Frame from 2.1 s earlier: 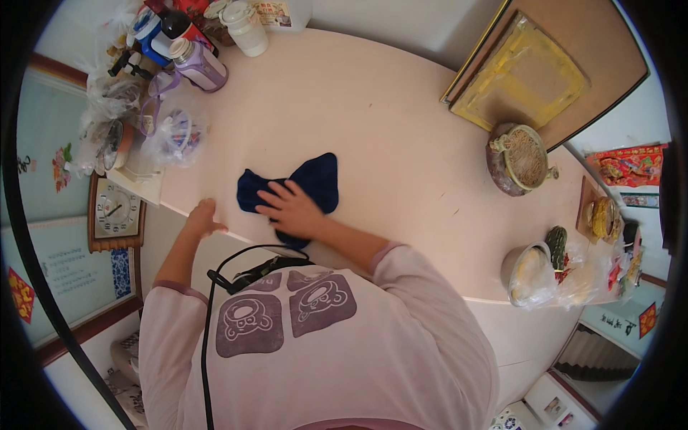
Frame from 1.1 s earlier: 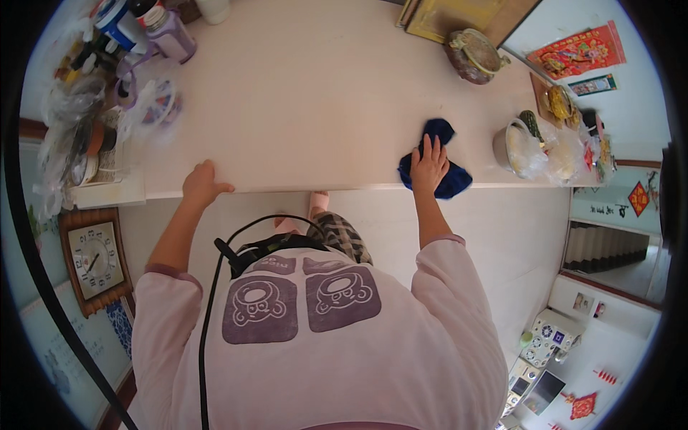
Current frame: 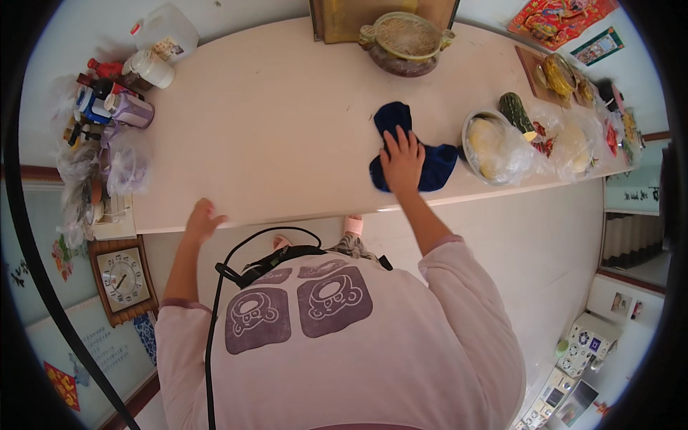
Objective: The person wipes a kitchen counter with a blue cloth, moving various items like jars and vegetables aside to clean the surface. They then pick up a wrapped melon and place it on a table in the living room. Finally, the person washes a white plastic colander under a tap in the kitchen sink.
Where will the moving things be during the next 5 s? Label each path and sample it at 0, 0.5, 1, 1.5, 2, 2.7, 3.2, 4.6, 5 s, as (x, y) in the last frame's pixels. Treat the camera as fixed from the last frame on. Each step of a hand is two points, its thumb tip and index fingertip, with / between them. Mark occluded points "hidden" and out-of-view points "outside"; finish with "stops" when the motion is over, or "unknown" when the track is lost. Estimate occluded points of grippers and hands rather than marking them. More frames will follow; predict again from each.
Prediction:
dark blue cloth: (411, 154) (400, 165) (357, 171) (369, 161) (485, 179) (485, 179) (485, 179) (479, 178) (517, 166)
metal bowl with bagged food: (495, 147) (495, 147) (495, 147) (495, 147) (495, 147) (494, 150) (372, 128) (266, 149) (266, 149)
left hand: (223, 220)/(209, 212) (240, 217)/(220, 202) (248, 216)/(227, 201) (240, 208)/(230, 201) (388, 159)/(389, 157) (459, 146)/(456, 144) (315, 146)/(315, 138) (288, 208)/(299, 209) (299, 213)/(306, 216)
right hand: (383, 151)/(387, 132) (363, 193)/(355, 174) (358, 184)/(359, 164) (342, 178)/(333, 164) (421, 188)/(420, 176) (495, 186)/(497, 174) (401, 180)/(398, 146) (399, 183)/(404, 164) (476, 146)/(485, 137)

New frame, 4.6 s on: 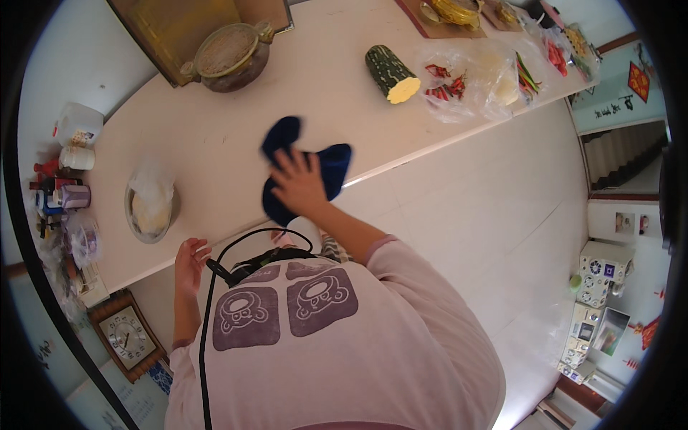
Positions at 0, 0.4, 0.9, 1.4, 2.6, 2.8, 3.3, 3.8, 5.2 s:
dark blue cloth: (303, 169) (382, 128) (325, 162) (377, 136) (400, 114) (361, 123) (366, 105) (344, 109) (339, 86)
cut green squash: (391, 74) (391, 74) (391, 74) (391, 74) (250, 173) (224, 199) stops
left hand: (186, 244)/(197, 242) (196, 245)/(206, 246) (216, 203)/(225, 203) (242, 156)/(250, 155) (239, 176)/(236, 178) (223, 202)/(213, 204) (212, 199)/(188, 200) (290, 197)/(276, 184) (305, 218)/(290, 219)
right hand: (276, 190)/(274, 170) (356, 119)/(365, 106) (319, 171)/(316, 157) (351, 165)/(347, 141) (363, 167)/(353, 144) (335, 183)/(320, 164) (347, 136)/(343, 112) (326, 143)/(314, 131) (317, 111)/(304, 103)

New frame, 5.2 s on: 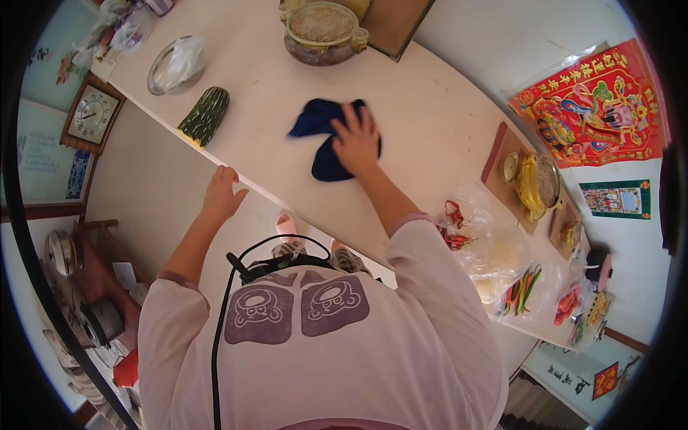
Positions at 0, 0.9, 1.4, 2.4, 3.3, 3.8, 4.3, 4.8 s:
dark blue cloth: (339, 137) (456, 121) (455, 107) (334, 152) (299, 122) (424, 127) (467, 115) (384, 159)
left hand: (243, 192)/(233, 181) (262, 189)/(253, 168) (258, 192)/(249, 171) (261, 186)/(251, 164) (265, 186)/(257, 163) (265, 179)/(256, 156) (260, 187)/(250, 165) (259, 181)/(250, 160)
right hand: (336, 138)/(335, 122) (445, 112)/(457, 98) (447, 106)/(455, 94) (321, 160)/(322, 150) (285, 127)/(278, 110) (410, 127)/(413, 111) (459, 106)/(466, 97) (371, 165)/(373, 150)

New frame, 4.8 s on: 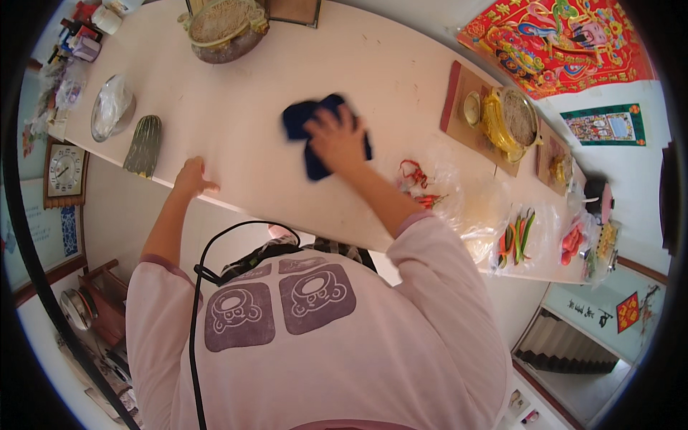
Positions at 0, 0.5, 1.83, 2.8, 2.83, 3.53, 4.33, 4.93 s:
dark blue cloth: (326, 133) (290, 160) (339, 212) (323, 206) (322, 204) (357, 173) (359, 170) (332, 198)
plastic bag of small red chilies: (419, 185) (419, 185) (415, 182) (296, 101) (294, 101) (290, 113) stops
left hand: (214, 189)/(200, 171) (217, 182)/(204, 162) (394, 199)/(435, 175) (253, 103)/(271, 79) (251, 105)/(268, 79) (227, 210)/(217, 183) (236, 213)/(227, 178) (224, 209)/(229, 179)
right hand: (314, 142)/(311, 127) (273, 173)/(271, 155) (309, 219)/(303, 206) (309, 224)/(304, 211) (309, 223)/(304, 210) (339, 177)/(346, 158) (348, 173)/(350, 155) (318, 212)/(318, 191)

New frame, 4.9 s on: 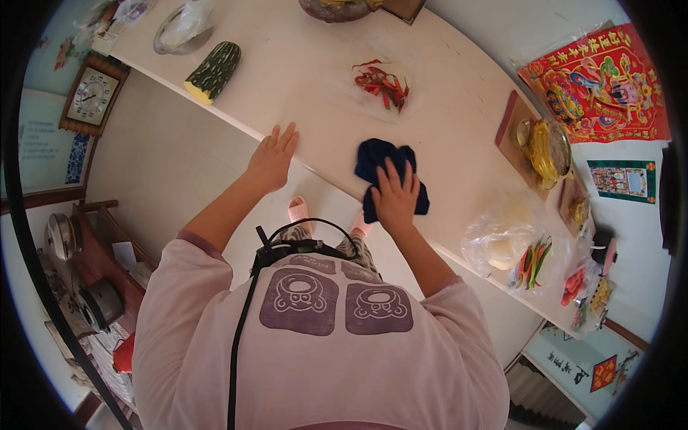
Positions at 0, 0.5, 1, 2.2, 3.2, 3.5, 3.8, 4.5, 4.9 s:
dark blue cloth: (391, 177) (280, 122) (463, 194) (435, 210) (446, 181) (449, 172) (461, 109) (488, 146) (479, 168)
left hand: (276, 161)/(292, 132) (228, 148)/(232, 119) (264, 157)/(272, 140) (344, 186)/(356, 169) (412, 194)/(433, 171) (421, 188)/(434, 162) (454, 120)/(459, 98) (458, 155)/(477, 143) (451, 171)/(468, 157)
right hand: (374, 188)/(380, 167) (266, 143)/(256, 125) (441, 188)/(453, 174) (405, 196)/(402, 187) (434, 293)/(433, 288) (439, 300)/(437, 295) (432, 311)/(431, 307) (421, 313)/(420, 309) (400, 333)/(399, 329)

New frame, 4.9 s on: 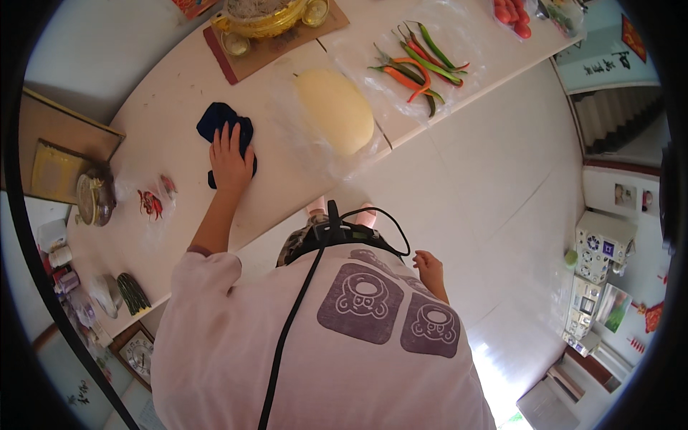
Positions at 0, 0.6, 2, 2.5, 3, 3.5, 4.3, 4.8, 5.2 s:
dark blue cloth: (227, 140) (263, 190) (259, 176) (259, 176) (259, 176) (259, 176) hidden hidden hidden
yellow melon in clear plastic: (334, 111) (334, 111) (322, 106) (313, 112) (316, 117) (454, 155) (542, 304) (532, 362) (523, 383)
left hand: (247, 148)/(237, 126) (266, 181)/(254, 161) (285, 97)/(303, 96) (274, 98)/(299, 94) (272, 94)/(311, 87) (431, 120)/(456, 126) (550, 300)/(551, 293) (542, 356)/(535, 356) (540, 368)/(533, 376)
right hand: (416, 256)/(415, 252) (411, 235)/(407, 233) (362, 103)/(359, 102) (342, 126)/(353, 109) (403, 118)/(394, 101) (510, 206)/(495, 183) (531, 318)/(534, 304) (516, 372)/(523, 364) (511, 389)/(515, 383)

